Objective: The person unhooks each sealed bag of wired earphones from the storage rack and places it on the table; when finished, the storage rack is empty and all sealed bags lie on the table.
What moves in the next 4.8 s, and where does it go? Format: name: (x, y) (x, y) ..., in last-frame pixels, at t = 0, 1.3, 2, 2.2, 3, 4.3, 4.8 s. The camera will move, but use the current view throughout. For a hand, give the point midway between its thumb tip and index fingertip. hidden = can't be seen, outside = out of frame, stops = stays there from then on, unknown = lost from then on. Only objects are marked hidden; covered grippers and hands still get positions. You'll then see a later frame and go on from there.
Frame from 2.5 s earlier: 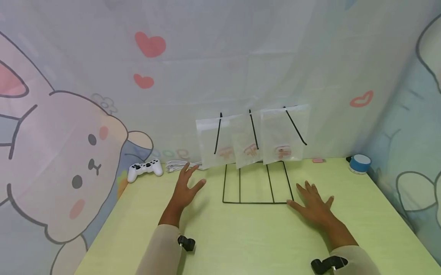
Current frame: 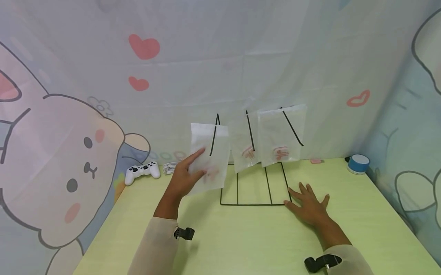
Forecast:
sealed bag of pink earphones: (209, 157) (209, 180) (210, 189) (210, 190) (201, 196) (196, 197) (198, 199)
left hand: (205, 158) (199, 179) (198, 188) (197, 190) (189, 189) stops

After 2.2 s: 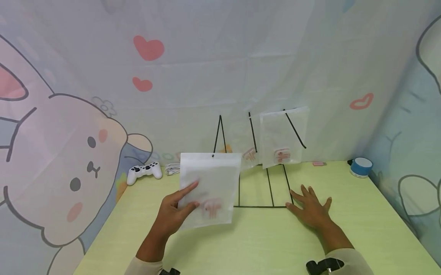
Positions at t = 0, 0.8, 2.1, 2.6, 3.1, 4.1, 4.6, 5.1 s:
left hand: (198, 191) (190, 189) (192, 188) (193, 189) (192, 191) (206, 178) (219, 169) (232, 163)

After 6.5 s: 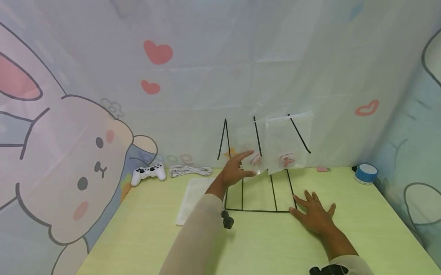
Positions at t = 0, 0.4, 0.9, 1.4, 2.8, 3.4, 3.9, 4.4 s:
sealed bag of pink earphones: (252, 147) (251, 152) (250, 157) (249, 165) (251, 184) (253, 190) (254, 194) (247, 196)
left hand: (251, 161) (251, 161) (249, 163) (247, 167) (243, 185) (243, 192) (244, 196) (238, 194)

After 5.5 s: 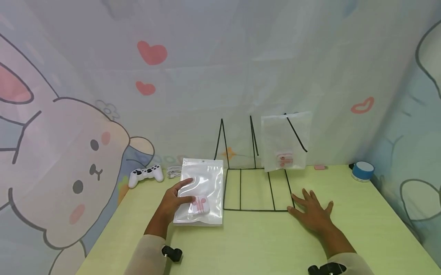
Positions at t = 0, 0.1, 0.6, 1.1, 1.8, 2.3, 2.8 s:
sealed bag of pink earphones: (200, 192) (196, 192) (181, 193) (171, 195) (166, 203) stops
left hand: (195, 185) (191, 186) (177, 187) (167, 188) (163, 195) (162, 198) (170, 184)

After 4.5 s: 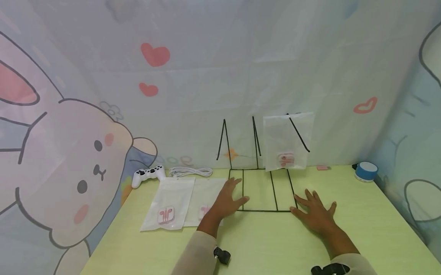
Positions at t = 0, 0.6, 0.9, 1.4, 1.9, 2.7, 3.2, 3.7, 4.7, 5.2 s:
left hand: (241, 185) (247, 191) (247, 194) stops
right hand: (286, 197) (286, 197) (286, 197) (286, 197) (286, 197) (291, 189) (294, 171) (297, 154) (287, 152) (286, 151)

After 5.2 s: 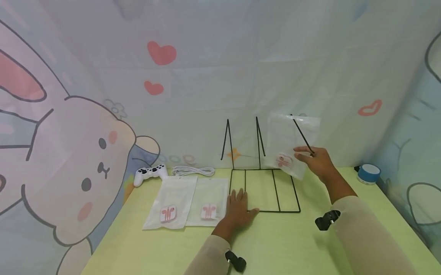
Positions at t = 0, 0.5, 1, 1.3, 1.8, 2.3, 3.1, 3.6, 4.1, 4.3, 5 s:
sealed bag of pink earphones: (294, 147) (297, 151) (305, 153) (307, 155) (311, 161) (315, 166) (320, 175) (326, 180) (328, 182) (330, 188) (331, 191)
right hand: (288, 152) (297, 154) (304, 154) (306, 155) (312, 160) (316, 166) (322, 175) (327, 178) (331, 182) (333, 186) (331, 187)

